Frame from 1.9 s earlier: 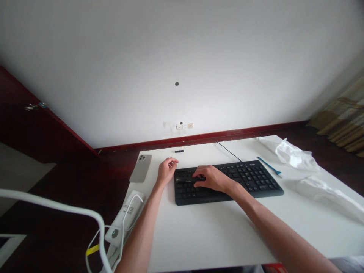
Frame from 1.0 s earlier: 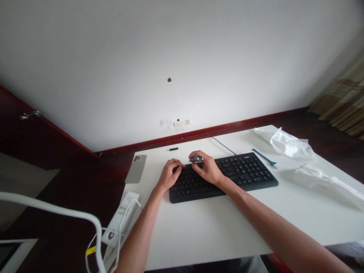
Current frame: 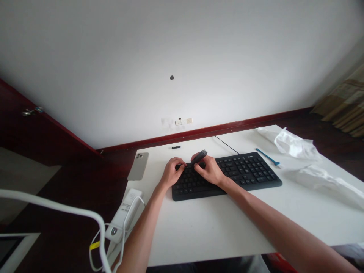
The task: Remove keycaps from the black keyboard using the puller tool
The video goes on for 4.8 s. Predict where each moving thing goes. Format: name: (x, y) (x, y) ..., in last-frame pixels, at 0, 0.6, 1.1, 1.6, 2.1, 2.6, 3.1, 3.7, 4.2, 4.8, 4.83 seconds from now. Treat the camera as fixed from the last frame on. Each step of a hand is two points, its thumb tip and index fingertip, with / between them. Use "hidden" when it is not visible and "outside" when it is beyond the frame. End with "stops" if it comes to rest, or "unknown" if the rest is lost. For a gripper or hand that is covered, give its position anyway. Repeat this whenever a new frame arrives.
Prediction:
black keycap puller tool: (199, 157) (198, 158) (199, 159) (198, 163) (200, 160) (200, 158) (199, 155) (197, 157) (192, 155) (200, 162) (200, 162)
right hand: (196, 164)/(192, 161) (195, 165)/(192, 163) (194, 166)/(190, 163) (193, 169)/(188, 165) (193, 167)/(189, 164) (191, 166)/(191, 164) (190, 164)/(190, 162) (190, 165)/(188, 164) (184, 165)/(186, 164) (189, 168)/(189, 166) (190, 168)/(188, 166)

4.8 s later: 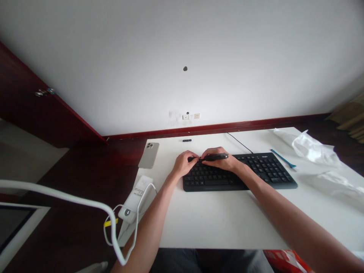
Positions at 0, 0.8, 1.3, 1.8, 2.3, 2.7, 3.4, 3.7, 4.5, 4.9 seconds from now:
black keycap puller tool: (215, 157) (214, 154) (214, 156) (215, 155) (213, 152) (213, 149) (215, 149) (215, 147) (217, 149) (218, 150)
left hand: (197, 158)/(199, 159) (197, 158)/(200, 158) (197, 158)/(200, 159) (197, 158)/(200, 159) (198, 159)/(200, 159) (199, 160)/(199, 160) (200, 161)/(198, 159) (201, 162)/(200, 161) (205, 162)/(199, 156) (205, 162)/(200, 157)

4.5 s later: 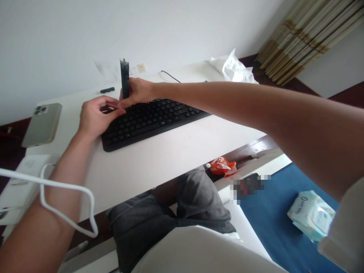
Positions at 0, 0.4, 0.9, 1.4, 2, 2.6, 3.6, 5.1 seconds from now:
left hand: (128, 110)/(121, 105) (128, 111)/(123, 108) (127, 110)/(123, 110) (121, 109)/(123, 111) (124, 114)/(126, 107) (124, 111)/(125, 108) (120, 107)/(125, 109) (120, 107)/(126, 109)

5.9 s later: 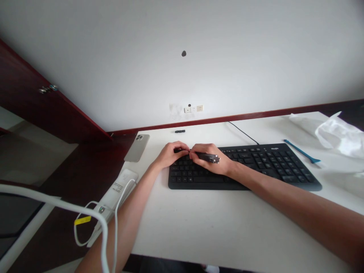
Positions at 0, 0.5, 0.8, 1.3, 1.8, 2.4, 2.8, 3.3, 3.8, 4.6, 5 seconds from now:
black keycap puller tool: (206, 157) (202, 142) (192, 162) stops
left hand: (189, 152)/(190, 151) (189, 149)/(189, 150) (186, 145)/(186, 145) (192, 152)/(189, 148) (185, 144)/(186, 143) (185, 146)/(184, 144) (185, 146)/(185, 144) (186, 147)/(186, 145) (183, 145)/(184, 143) (177, 140)/(180, 139) (178, 140)/(181, 140)
right hand: (192, 156)/(192, 160) (201, 148)/(198, 146) (192, 164)/(192, 158) (192, 157)/(189, 154) (217, 136)/(212, 138) (231, 143)/(233, 140) (232, 140)/(238, 138) (228, 132)/(237, 134) (226, 140)/(222, 137) (193, 127)/(192, 124) (192, 131)/(187, 129)

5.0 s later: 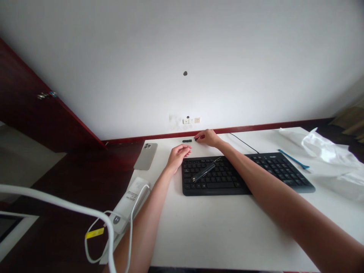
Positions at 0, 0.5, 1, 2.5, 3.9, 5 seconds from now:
black keycap puller tool: (205, 171) (205, 171) (205, 171) (204, 161) (225, 142) (225, 141)
left hand: (191, 148)/(192, 148) (191, 148)/(192, 148) (192, 148)/(193, 149) (195, 153)/(197, 153) (206, 154)/(205, 156) (212, 160)/(211, 162)
right hand: (199, 139)/(195, 138) (197, 140)/(193, 135) (196, 141)/(191, 134) (218, 158)/(210, 156) (220, 149)/(215, 146) (221, 149)/(216, 145)

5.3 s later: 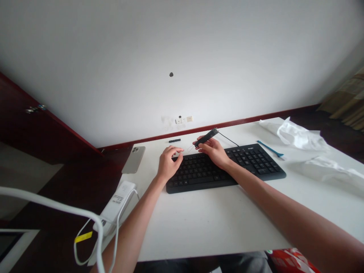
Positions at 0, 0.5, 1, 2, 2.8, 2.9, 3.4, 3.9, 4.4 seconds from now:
black keycap puller tool: (206, 138) (201, 143) (200, 145) (201, 145) (201, 148) stops
right hand: (198, 144)/(198, 140) (194, 149)/(193, 148) (194, 151)/(192, 151) (194, 153)/(193, 152) (193, 157)/(191, 155) (192, 157)/(190, 155) (191, 157)/(191, 157) (189, 157)/(189, 156) (189, 157)/(188, 154)

